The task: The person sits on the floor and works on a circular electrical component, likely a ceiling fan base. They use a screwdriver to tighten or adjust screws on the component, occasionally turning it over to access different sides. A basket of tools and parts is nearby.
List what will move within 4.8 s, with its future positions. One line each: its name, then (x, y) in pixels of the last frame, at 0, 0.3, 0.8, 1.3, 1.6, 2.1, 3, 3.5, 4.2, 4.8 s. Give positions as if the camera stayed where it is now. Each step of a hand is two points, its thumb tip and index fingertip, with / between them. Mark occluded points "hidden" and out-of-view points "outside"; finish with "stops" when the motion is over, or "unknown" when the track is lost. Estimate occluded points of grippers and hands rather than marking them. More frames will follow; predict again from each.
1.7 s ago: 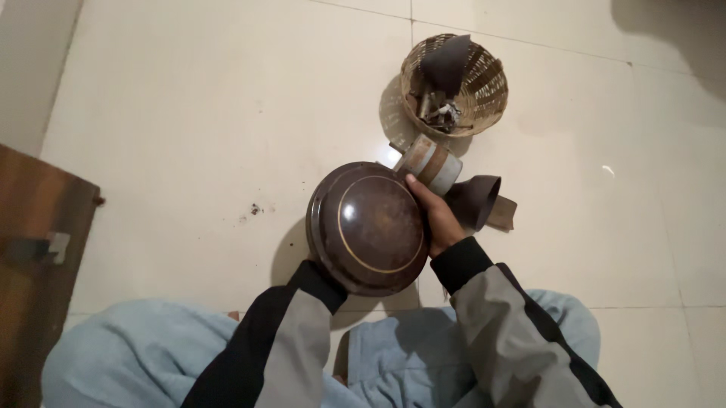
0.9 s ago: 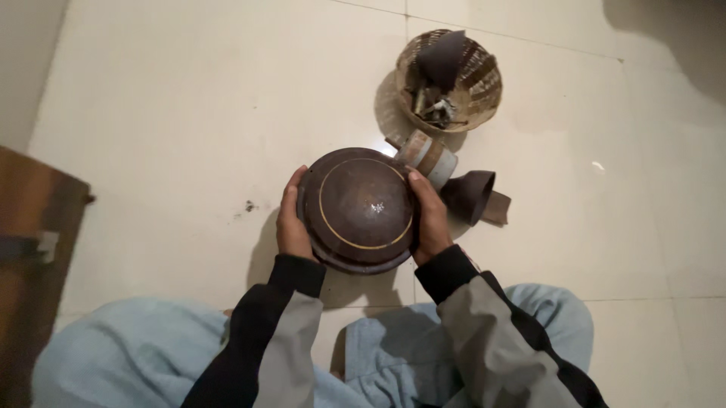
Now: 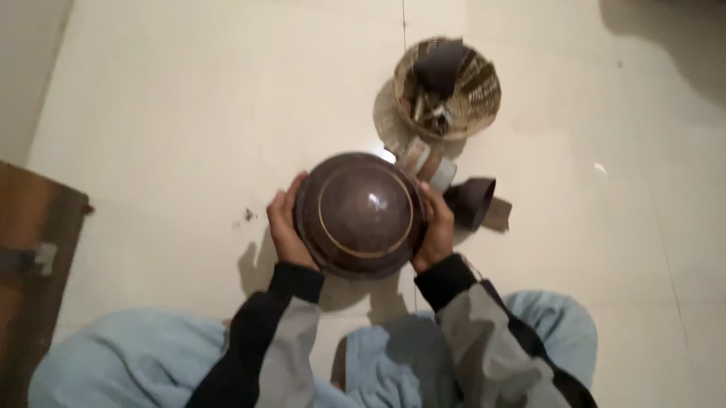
left hand: (276, 190)/(305, 169) (272, 193)/(302, 167) (274, 190)/(306, 167) (275, 191)/(305, 173) (275, 192)/(306, 173) (268, 191)/(302, 170) (269, 193)/(298, 174) (271, 188)/(298, 169) (267, 189)/(296, 171) (261, 195)/(292, 174)

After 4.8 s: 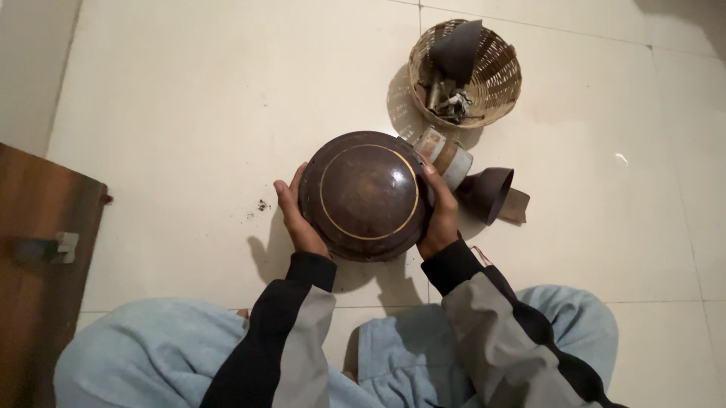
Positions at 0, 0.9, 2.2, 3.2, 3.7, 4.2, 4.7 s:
round brown ceiling fan motor housing: (365, 196) (364, 194) (342, 178) (344, 176) (343, 175) (342, 174) (339, 165)
long dark screwdriver: hidden hidden (429, 205) (467, 198) (467, 191) (454, 205) (437, 201)
left hand: (275, 185)/(306, 165) (284, 178)/(305, 162) (290, 177)/(293, 180) (293, 176)/(297, 183) (291, 173)/(295, 179) (292, 173)/(296, 181) (322, 173)/(272, 175)
right hand: (431, 167)/(412, 151) (428, 168)/(412, 152) (441, 221)/(438, 221) (495, 218)/(488, 209) (499, 209)/(496, 217) (488, 219)/(483, 223) (457, 217)/(463, 233)

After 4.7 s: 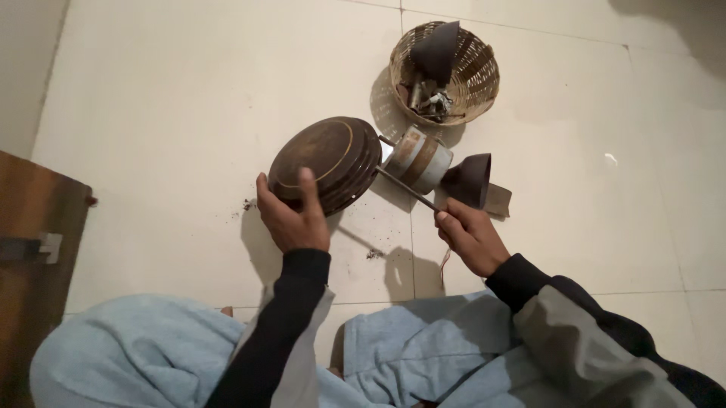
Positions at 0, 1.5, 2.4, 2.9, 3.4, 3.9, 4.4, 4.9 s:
long dark screwdriver: (422, 199) (414, 209) (426, 195) (414, 166) (419, 183) (402, 207) (413, 191) (415, 161)
left hand: (306, 174)/(259, 177) (364, 184)/(269, 161) (368, 184)/(271, 160) (364, 188)/(267, 165) (362, 190)/(262, 163) (359, 191)/(257, 164) (355, 187)/(259, 174) (332, 193)/(255, 158)
right hand: (441, 215)/(448, 231) (429, 221)/(440, 234) (449, 204)/(463, 218) (429, 156)/(474, 172) (445, 188)/(462, 199) (414, 221)/(425, 233) (436, 198)/(451, 217) (436, 156)/(456, 180)

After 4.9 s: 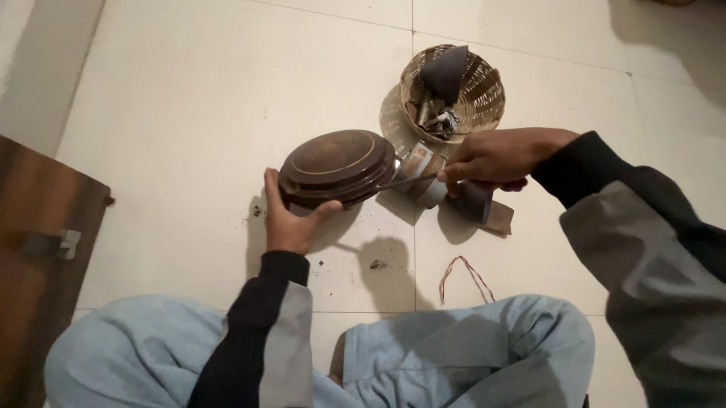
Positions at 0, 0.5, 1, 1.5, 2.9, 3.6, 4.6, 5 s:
round brown ceiling fan motor housing: (338, 169) (336, 166) (337, 165) (340, 160) (327, 158) (330, 157) (335, 155) (341, 155)
long dark screwdriver: (422, 178) (396, 197) (397, 210) (398, 209) (413, 196) (394, 225) (423, 203) (412, 207)
left hand: (339, 205)/(266, 168) (312, 196)/(270, 165) (315, 196)/(274, 164) (313, 190)/(280, 159) (317, 188)/(260, 165) (316, 186)/(265, 157) (313, 181)/(270, 154) (333, 183)/(276, 149)
right hand: (442, 174)/(461, 198) (416, 201)/(422, 219) (413, 219)/(419, 230) (413, 220)/(418, 231) (432, 202)/(448, 232) (400, 242)/(405, 263) (436, 206)/(451, 241) (417, 217)/(427, 253)

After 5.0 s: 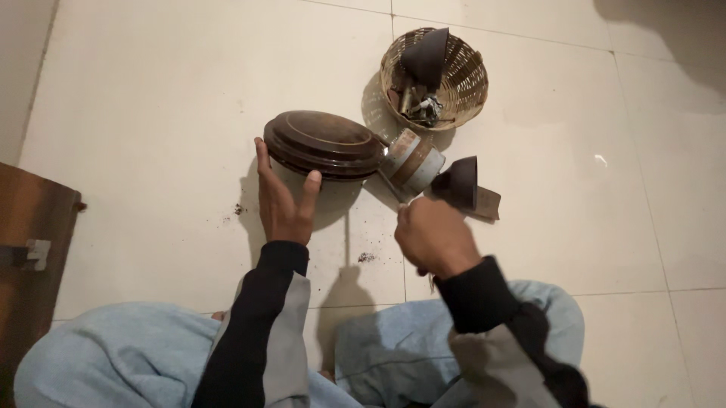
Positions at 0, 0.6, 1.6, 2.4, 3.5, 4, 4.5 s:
long dark screwdriver: (397, 196) (387, 214) (417, 190) (400, 192) (390, 199) (374, 194) (381, 185)
left hand: (316, 175)/(255, 143) (315, 172)/(257, 142) (312, 173)/(260, 143) (319, 173)/(260, 140) (331, 174)/(262, 138) (279, 150)/(239, 137) (341, 100)/(316, 110)
right hand: (402, 205)/(414, 242) (389, 225)/(391, 242) (428, 202)/(430, 233) (406, 199)/(406, 228) (387, 209)/(391, 230) (374, 211)/(384, 230) (378, 194)/(386, 218)

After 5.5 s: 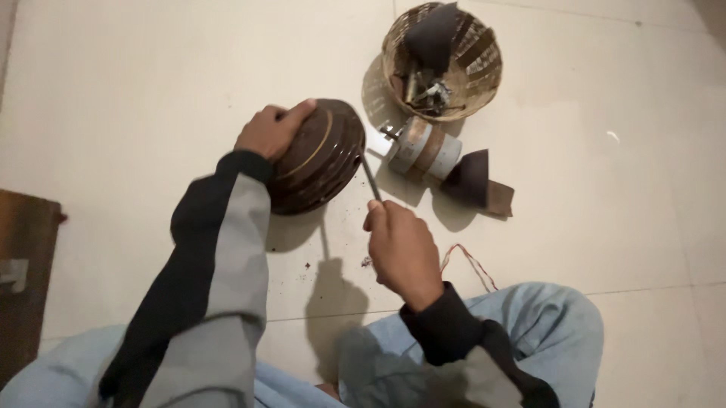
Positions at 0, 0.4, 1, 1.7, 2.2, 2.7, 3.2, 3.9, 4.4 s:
round brown ceiling fan motor housing: (313, 156) (314, 162) (310, 164) (319, 163) (321, 173) (322, 174) (324, 176) stops
long dark screwdriver: (375, 190) (369, 184) (366, 191) (376, 181) (376, 187) (378, 191) (381, 198) (393, 199) (388, 200)
left hand: (314, 101)/(288, 118) (300, 108)/(280, 117) (295, 108)/(285, 117) (294, 111)/(285, 114) (330, 97)/(324, 108) (352, 113)/(338, 114) (362, 117)/(336, 123) (366, 128)/(346, 117) (360, 123)/(348, 111)
right hand: (376, 199)/(373, 230) (363, 189)/(371, 219) (365, 198)/(371, 226) (373, 191)/(382, 216) (375, 196)/(381, 226) (378, 199)/(382, 230) (381, 206)/(383, 234) (397, 208)/(403, 237) (388, 208)/(391, 226)

